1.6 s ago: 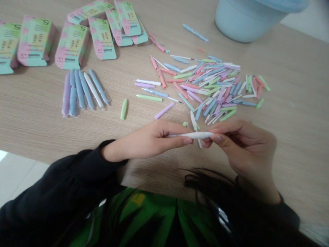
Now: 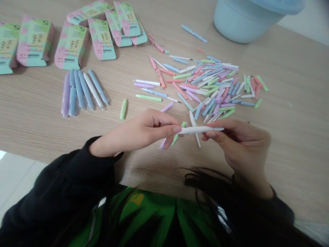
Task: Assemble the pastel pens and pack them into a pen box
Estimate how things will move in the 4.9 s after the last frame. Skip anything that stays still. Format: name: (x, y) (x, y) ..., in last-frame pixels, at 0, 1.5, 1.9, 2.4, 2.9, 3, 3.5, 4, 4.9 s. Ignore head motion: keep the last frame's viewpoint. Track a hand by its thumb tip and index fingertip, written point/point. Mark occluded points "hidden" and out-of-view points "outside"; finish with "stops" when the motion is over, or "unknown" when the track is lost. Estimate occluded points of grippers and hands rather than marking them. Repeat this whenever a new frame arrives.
white pen: (196, 130) (195, 125) (194, 128) (197, 130) (192, 129) (193, 128) (153, 118) (27, 84) (56, 92)
left hand: (185, 131)/(175, 148) (187, 130)/(185, 133) (187, 135)/(184, 138) (181, 132)/(176, 146) (179, 129)/(175, 141) (179, 130)/(177, 141) (146, 123)/(145, 139) (42, 88)/(46, 104) (43, 89)/(58, 94)
right hand: (205, 133)/(207, 126) (206, 128)/(208, 125) (204, 130)/(207, 127) (201, 133)/(204, 130) (197, 130)/(200, 129) (196, 129)/(199, 129) (152, 115)/(151, 113) (179, 110)/(176, 115) (177, 125)/(173, 130)

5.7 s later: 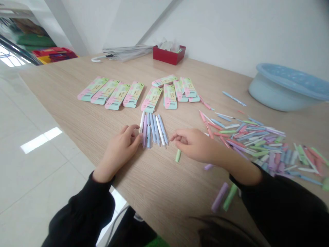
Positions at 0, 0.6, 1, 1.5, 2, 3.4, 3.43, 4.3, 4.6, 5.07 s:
light blue pen: (149, 132) (149, 132) (149, 131) (173, 120) (311, 190) (288, 201) (285, 201) (294, 211) (286, 198) (244, 176)
left hand: (143, 135)/(141, 132) (153, 140)/(146, 143) (153, 141)/(149, 145) (171, 141)/(170, 144) (249, 186)/(252, 193) (274, 205)/(264, 206) (274, 206)/(264, 208) (281, 209)/(267, 222) (274, 193)/(264, 207) (231, 154)/(249, 168)
right hand: (177, 141)/(170, 143) (148, 117)/(149, 116) (146, 120)/(150, 119) (172, 117)/(178, 119) (295, 190)/(301, 188) (293, 203)/(292, 198) (291, 202)/(289, 197) (292, 209)/(290, 205) (284, 197)/(285, 191) (231, 206)/(240, 186)

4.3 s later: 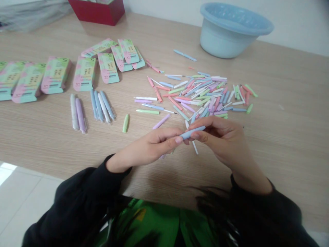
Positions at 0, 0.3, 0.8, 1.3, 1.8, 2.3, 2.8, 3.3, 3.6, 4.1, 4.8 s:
light blue pen: (186, 136) (183, 129) (156, 123) (154, 123) (152, 122) (163, 125) (183, 140) (186, 143) (183, 139) stops
left hand: (186, 139)/(180, 153) (182, 129)/(177, 143) (158, 109)/(163, 116) (155, 109)/(161, 115) (155, 109)/(159, 116) (171, 115)/(172, 129) (185, 140)/(176, 158) (186, 143)/(177, 159) (184, 143)/(182, 154) (184, 143)/(178, 154) (186, 145)/(183, 155)
right hand: (187, 135)/(191, 133) (187, 129)/(191, 124) (160, 153)/(159, 134) (162, 152)/(159, 134) (163, 151)/(158, 137) (179, 144)/(178, 119) (194, 139)/(194, 125) (195, 143)/(196, 142) (192, 138)/(196, 138) (189, 138)/(197, 139) (189, 139)/(190, 138)

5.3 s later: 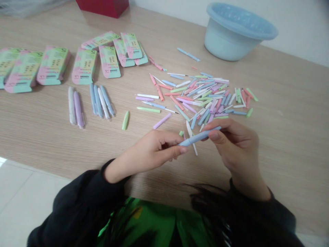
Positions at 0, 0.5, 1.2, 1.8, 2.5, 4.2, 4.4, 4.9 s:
light blue pen: (197, 137) (196, 135) (190, 136) (185, 139) (189, 137) (78, 91) (124, 98) (156, 109)
left hand: (189, 151)/(181, 156) (184, 141)/(178, 148) (185, 137)/(177, 148) (185, 137)/(183, 152) (191, 137)/(178, 154) (78, 93)/(89, 104) (127, 102)/(125, 112) (157, 112)/(152, 115)
right hand: (205, 133)/(204, 131) (203, 133)/(204, 132) (197, 132)/(199, 133) (195, 134)/(197, 136) (186, 135)/(192, 141) (193, 152)/(195, 156) (194, 140)/(194, 148) (172, 146)/(167, 146)

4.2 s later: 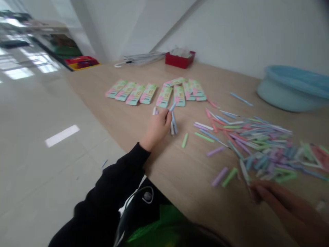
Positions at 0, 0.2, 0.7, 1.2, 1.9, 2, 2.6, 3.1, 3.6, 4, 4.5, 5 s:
light blue pen: (170, 111) (195, 122) (210, 135) (203, 141) (207, 129) (207, 127) (216, 132) (216, 130) (209, 131) (212, 133) (208, 141) (207, 139)
blue pen barrel: (210, 135) (210, 135) (210, 135) (210, 135) (216, 125) (216, 123) (217, 140) (216, 135) (207, 136) (204, 141) (203, 135) (203, 135)
white pen refill: (224, 144) (224, 144) (224, 144) (221, 139) (224, 129) (224, 127) (228, 139) (239, 137) (228, 135) (227, 135) (242, 139) (241, 140)
left hand: (171, 113)/(171, 120) (196, 125)/(191, 132) (212, 139)/(205, 140) (203, 144)/(198, 142) (208, 132)/(204, 137) (210, 130)/(205, 136) (217, 132)/(214, 143) (218, 131)/(211, 144) (212, 128)/(217, 137) (215, 132)/(212, 143) (214, 143)/(206, 149) (209, 142)/(204, 146)
right hand: (255, 192)/(254, 199) (257, 179)/(254, 188) (227, 176)/(219, 174) (232, 142)/(224, 143) (223, 128)/(218, 128) (224, 127)/(219, 126) (226, 139)/(227, 142) (236, 138)/(231, 141) (229, 137)/(218, 133) (230, 136)/(218, 130) (243, 140)/(236, 134) (240, 144)/(238, 147)

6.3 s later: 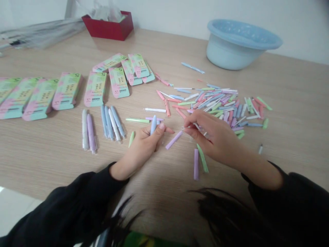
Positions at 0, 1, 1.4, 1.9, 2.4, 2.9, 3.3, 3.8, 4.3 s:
light blue pen: (153, 130) (165, 145) (170, 146) (173, 148) (175, 151) (174, 146) (176, 139) (174, 138) (174, 138)
white pen refill: (197, 127) (208, 145) (206, 146) (192, 159) (189, 161) (189, 158) (219, 141) (212, 142) (211, 144)
left hand: (167, 123)/(169, 137) (183, 140)/(175, 159) (186, 147)/(188, 154) (187, 151)/(178, 162) (190, 153)/(188, 162) (188, 147)/(185, 157) (176, 144)/(172, 143) (169, 133)/(164, 118) (160, 125)/(153, 128)
right hand: (187, 129)/(187, 132) (204, 147)/(195, 152) (205, 153)/(209, 158) (200, 160)/(194, 165) (191, 164)/(184, 160) (191, 159)/(188, 159) (217, 142)/(216, 139) (210, 144)/(208, 141) (209, 146)/(205, 143)

